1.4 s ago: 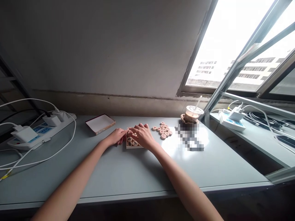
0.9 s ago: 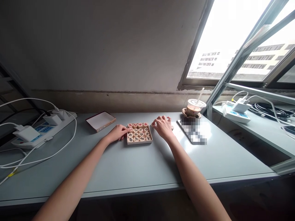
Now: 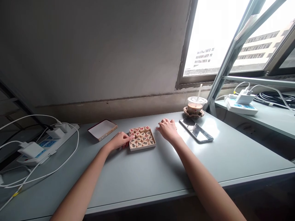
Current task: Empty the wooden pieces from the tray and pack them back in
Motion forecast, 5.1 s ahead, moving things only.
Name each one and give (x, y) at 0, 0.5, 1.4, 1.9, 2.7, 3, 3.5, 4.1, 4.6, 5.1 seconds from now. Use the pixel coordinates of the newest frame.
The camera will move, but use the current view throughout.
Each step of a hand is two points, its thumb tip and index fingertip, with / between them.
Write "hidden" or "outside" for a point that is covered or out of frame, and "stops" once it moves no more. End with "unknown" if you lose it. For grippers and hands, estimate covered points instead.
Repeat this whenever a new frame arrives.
right hand: (158, 128)/(160, 128) (159, 128)/(156, 128) (147, 132)/(146, 129) (156, 129)/(155, 126) (145, 134)/(147, 136) (163, 126)/(163, 120) (159, 127)/(159, 123) (141, 134)/(139, 131) (150, 129)/(152, 127) (161, 126)/(161, 128)

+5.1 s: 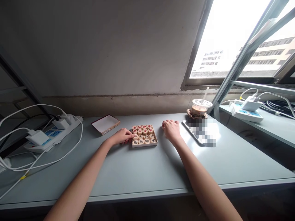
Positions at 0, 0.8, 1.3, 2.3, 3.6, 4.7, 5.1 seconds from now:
right hand: (164, 125)/(164, 127) (149, 130)/(150, 129) (154, 125)/(154, 124) (168, 126)/(166, 124) (146, 136)/(148, 134) (151, 135)/(152, 137) (149, 135)/(150, 137)

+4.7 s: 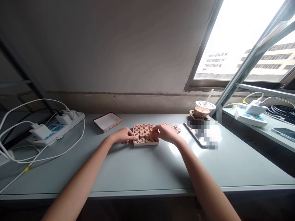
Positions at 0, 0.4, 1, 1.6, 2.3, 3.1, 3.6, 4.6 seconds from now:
round wooden chess piece: hidden hidden hidden hidden hidden hidden (170, 135) (146, 134)
round wooden chess piece: hidden hidden hidden hidden hidden (158, 124) (137, 138) (136, 140)
round wooden chess piece: hidden hidden (171, 134) (153, 133) stops
right hand: (153, 134)/(154, 136) (151, 134)/(151, 137) (172, 128)/(170, 126) (155, 135)/(153, 133) (155, 136)/(154, 134) (157, 125)/(157, 126) (138, 140)/(137, 138) (146, 139)/(144, 136)

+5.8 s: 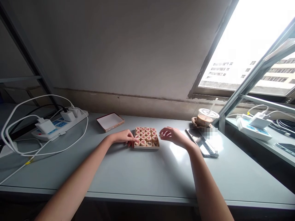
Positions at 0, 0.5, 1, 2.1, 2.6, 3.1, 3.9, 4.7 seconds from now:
printed cardboard box lid: (110, 122) (110, 122) (110, 122) (110, 122) (112, 119) (150, 125) (147, 138) (147, 138)
round wooden chess piece: hidden (180, 137) hidden (157, 142) (157, 143) (156, 145) stops
round wooden chess piece: (162, 135) (150, 141) (150, 144) stops
left hand: (139, 141)/(133, 147) (139, 141)/(133, 147) (139, 140)/(133, 148) (130, 124)/(130, 125) (120, 122)/(121, 122) (136, 117)/(138, 120) (137, 130)/(132, 138) (140, 131)/(138, 128)
right hand: (162, 138)/(161, 137) (152, 144)/(150, 140) (171, 132)/(171, 129) (156, 145)/(154, 142) (156, 144)/(155, 143) unknown

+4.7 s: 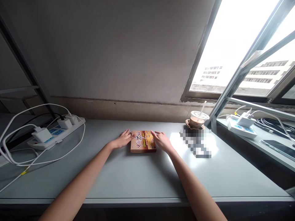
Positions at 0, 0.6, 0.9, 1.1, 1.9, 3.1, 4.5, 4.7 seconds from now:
printed cardboard box lid: (143, 141) (143, 152) (127, 138) (123, 136) (109, 129) stops
left hand: (136, 135)/(134, 133) (137, 137)/(141, 130) (116, 121)/(121, 119) unknown
right hand: (153, 133)/(152, 139) (152, 129)/(151, 138) (156, 126)/(152, 132) (154, 130)/(152, 129) (151, 135)/(151, 134) (152, 137)/(152, 137) (153, 145)/(153, 144) (153, 145)/(153, 143)

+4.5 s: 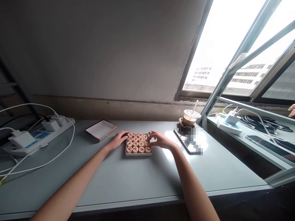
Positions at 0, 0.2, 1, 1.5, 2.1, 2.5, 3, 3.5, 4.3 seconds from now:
round wooden chess piece: (148, 149) (148, 149) (148, 149) (148, 149) (148, 149) (149, 146) (157, 144) (160, 142) (166, 140)
round wooden chess piece: (147, 144) (147, 144) (148, 145) (156, 138) hidden hidden hidden hidden hidden
right hand: (147, 145)/(148, 143) (148, 145)/(147, 143) (148, 146)/(148, 144) (156, 137)/(159, 135) (149, 153)/(147, 149) (149, 147)/(150, 144) (154, 136)/(154, 134) (152, 135)/(148, 130) (142, 142)/(137, 138)

